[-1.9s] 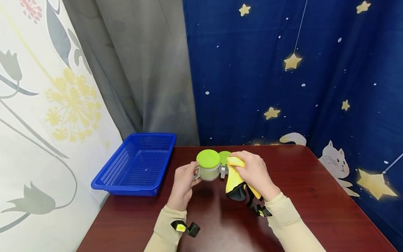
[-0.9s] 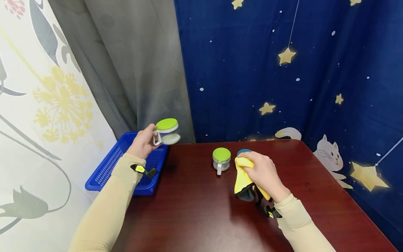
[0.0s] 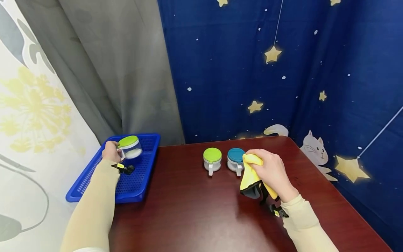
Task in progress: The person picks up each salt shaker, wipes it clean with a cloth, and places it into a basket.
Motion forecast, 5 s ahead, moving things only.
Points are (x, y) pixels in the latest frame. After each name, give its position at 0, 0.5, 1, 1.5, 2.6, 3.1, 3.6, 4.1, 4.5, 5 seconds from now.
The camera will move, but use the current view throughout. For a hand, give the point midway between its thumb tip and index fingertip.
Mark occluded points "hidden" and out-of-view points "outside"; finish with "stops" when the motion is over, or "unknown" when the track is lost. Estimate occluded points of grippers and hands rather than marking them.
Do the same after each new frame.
salt shaker with green lid: (130, 147) (128, 155) stops
salt shaker with green lid: (212, 160) (212, 160) (212, 160) (212, 160) (212, 160) (212, 160) (212, 160) (212, 160) (214, 163) (219, 167)
yellow and black cloth: (251, 177) (249, 178) (247, 180) (247, 181) (244, 185) (241, 186) (239, 188) (237, 189) stops
left hand: (112, 144) (112, 153) (113, 158) (106, 154) (151, 145) (183, 156) (202, 166) (209, 166) (211, 167) (211, 169)
right hand: (244, 159) (243, 161) (240, 162) (240, 163) (237, 166) (235, 167) (233, 169) (231, 170) stops

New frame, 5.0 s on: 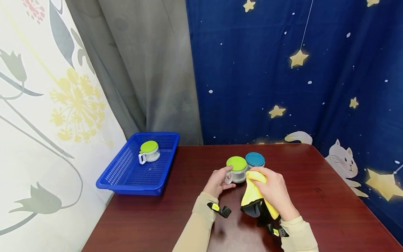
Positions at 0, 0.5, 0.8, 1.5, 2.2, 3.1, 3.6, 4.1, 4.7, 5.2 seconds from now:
salt shaker with green lid: (236, 169) (225, 165) (222, 164) (220, 159) (220, 158) (219, 158) (215, 160) (215, 161) (218, 165) (215, 164)
yellow and black cloth: (253, 195) (239, 197) (230, 186) (223, 191) (223, 187) (226, 184) (225, 188) (225, 187) (230, 174) (230, 181)
left hand: (228, 171) (219, 170) (217, 172) (212, 167) (212, 167) (209, 167) (205, 167) (206, 168) (209, 172) (206, 171)
right hand: (247, 176) (234, 178) (226, 172) (219, 180) (220, 174) (225, 172) (223, 177) (224, 175) (229, 162) (230, 171)

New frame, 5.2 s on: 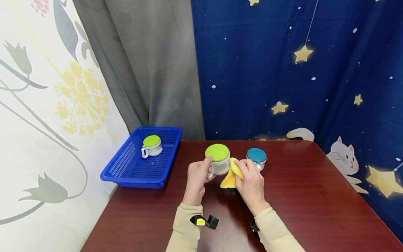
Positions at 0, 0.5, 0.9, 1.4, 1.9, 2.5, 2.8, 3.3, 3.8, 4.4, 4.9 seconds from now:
salt shaker with green lid: (217, 159) (220, 159) (221, 161) (221, 165) (222, 164) (220, 163) (220, 164) (221, 167) stops
yellow and black cloth: (232, 176) (233, 179) (232, 178) (236, 174) (237, 175) (234, 186) (235, 187) (238, 179) (239, 178) (237, 193) (236, 193)
right hand: (232, 166) (232, 169) (231, 165) (232, 160) (234, 161) (231, 171) (231, 172) (233, 163) (233, 161) (231, 175) (232, 175)

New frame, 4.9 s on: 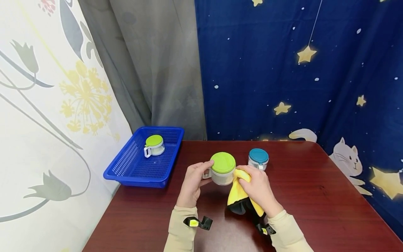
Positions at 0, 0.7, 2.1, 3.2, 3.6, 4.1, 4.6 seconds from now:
salt shaker with green lid: (222, 168) (225, 173) (227, 174) (228, 181) (226, 183) stops
yellow and black cloth: (239, 193) (245, 184) (246, 195) (250, 184) (247, 198) (246, 198) (248, 195)
left hand: (207, 168) (210, 171) (212, 170) (215, 173) stops
right hand: (234, 175) (237, 166) (236, 178) (237, 168) (234, 178) (234, 180) (235, 176)

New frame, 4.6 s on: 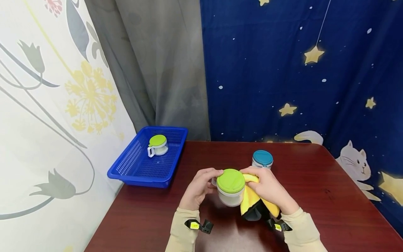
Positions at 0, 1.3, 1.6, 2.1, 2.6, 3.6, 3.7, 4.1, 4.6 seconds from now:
salt shaker with green lid: (230, 187) (227, 171) (226, 167) (232, 169) (232, 167) (230, 170) (230, 170) (229, 171) (233, 174)
yellow and black cloth: (251, 198) (245, 186) (241, 185) (248, 179) (244, 187) (245, 188) (243, 189) (242, 189) (247, 177)
left hand: (219, 175) (210, 170) (212, 171) (227, 177) (226, 177) (224, 180) stops
right hand: (238, 179) (239, 170) (237, 170) (243, 167) (235, 174) (233, 171) (231, 171) (231, 170) (241, 160)

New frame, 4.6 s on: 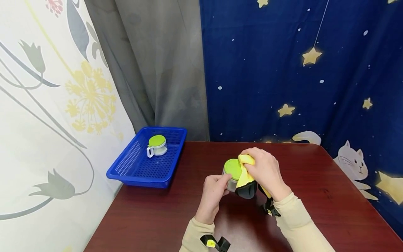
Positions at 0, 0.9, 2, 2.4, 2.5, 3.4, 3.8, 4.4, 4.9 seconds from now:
salt shaker with green lid: (232, 174) (231, 172) (230, 173) (227, 173) (227, 174) (231, 175) (232, 172) (227, 164) (212, 151)
yellow and black cloth: (246, 176) (244, 185) (244, 175) (238, 179) (237, 181) (244, 179) (244, 178) (246, 176) (256, 178)
left hand: (225, 183) (224, 183) (224, 180) (223, 180) (223, 180) (225, 181) (224, 179) (212, 167) (196, 152)
right hand: (240, 160) (230, 172) (235, 159) (227, 165) (225, 167) (236, 162) (239, 159) (243, 157) (252, 158)

